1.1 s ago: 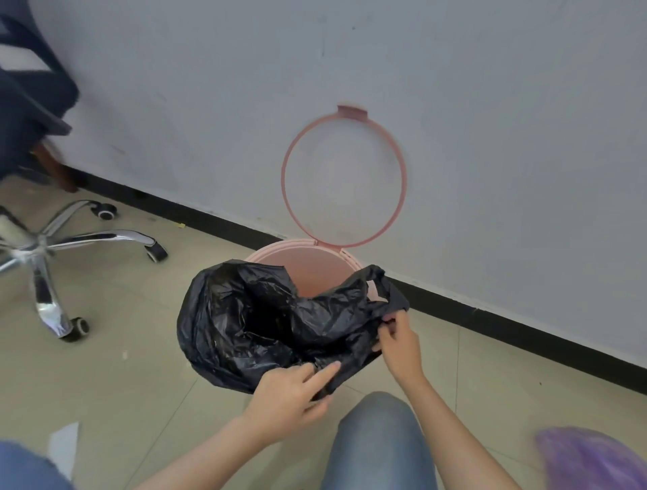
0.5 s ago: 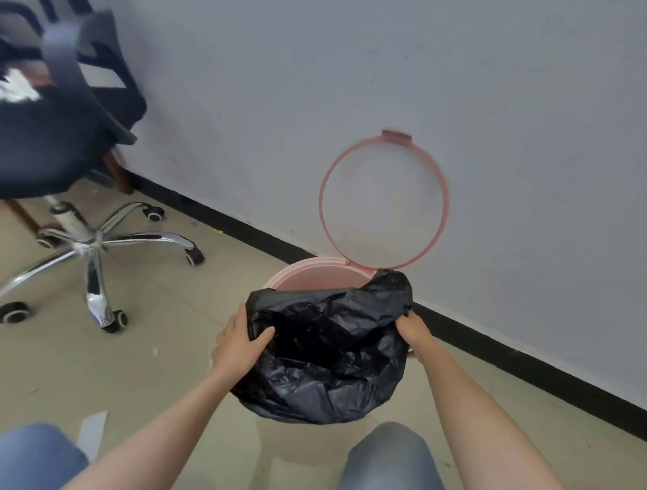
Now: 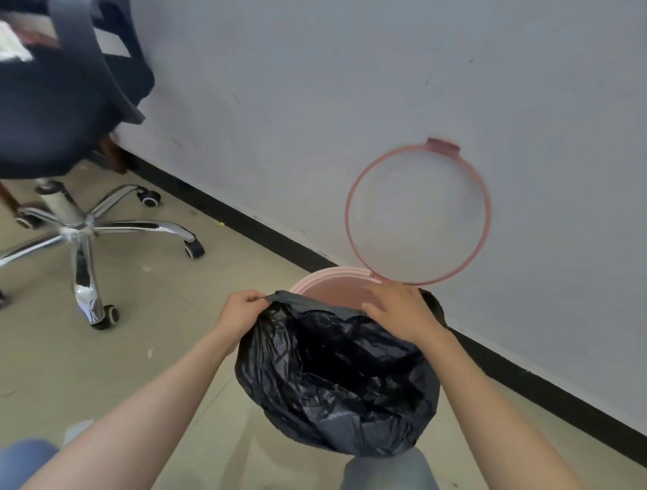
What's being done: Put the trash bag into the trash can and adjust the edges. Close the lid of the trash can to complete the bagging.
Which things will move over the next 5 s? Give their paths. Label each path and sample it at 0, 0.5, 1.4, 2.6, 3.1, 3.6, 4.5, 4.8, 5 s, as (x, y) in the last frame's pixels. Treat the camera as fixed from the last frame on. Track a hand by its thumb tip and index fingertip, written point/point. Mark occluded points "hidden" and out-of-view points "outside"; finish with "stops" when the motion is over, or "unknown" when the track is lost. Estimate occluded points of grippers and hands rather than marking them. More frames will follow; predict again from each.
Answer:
black trash bag: (339, 369) (348, 357) (353, 351) (328, 349) (331, 345) (333, 355) (338, 349) (338, 344) (342, 342)
pink ring lid of the trash can: (419, 214) (419, 214) (419, 214) (419, 214) (419, 214) (419, 214) (419, 214) (417, 212) (401, 209)
left hand: (267, 304)/(275, 309) (295, 271)/(296, 279) (292, 258)/(280, 264) (254, 314)/(262, 321) (269, 287)/(270, 281) (309, 261)/(312, 263) (323, 244)/(321, 246) (312, 279)/(315, 282) (311, 281)/(314, 283)
right hand: (364, 304)/(362, 288) (426, 315)/(429, 323) (431, 297)/(431, 284) (297, 415)/(287, 420) (295, 400)/(296, 389) (397, 303)/(400, 293) (426, 310)/(424, 315) (479, 208)/(504, 210) (461, 209)/(471, 201)

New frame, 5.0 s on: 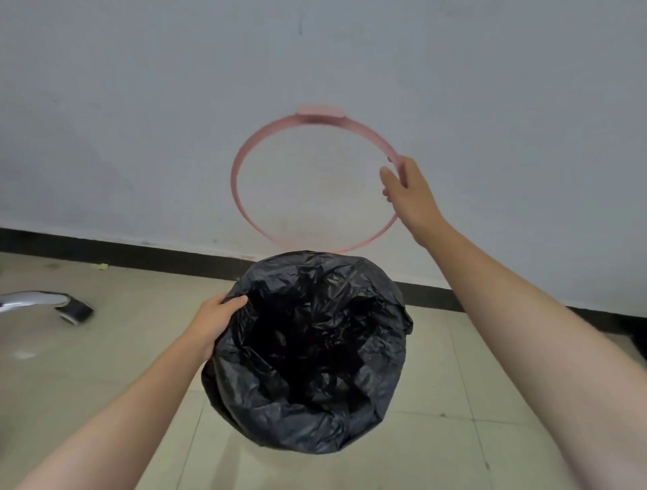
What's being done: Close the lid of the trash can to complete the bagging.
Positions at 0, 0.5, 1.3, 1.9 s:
pink ring lid of the trash can: (318, 185) (318, 322) (316, 331) (322, 281)
left hand: (247, 298)/(251, 298) (208, 328)/(221, 327) (245, 346)/(216, 322) (273, 349)/(267, 311)
right hand: (381, 168)/(386, 156) (389, 387)/(356, 358) (341, 473)/(310, 423) (333, 372)/(302, 328)

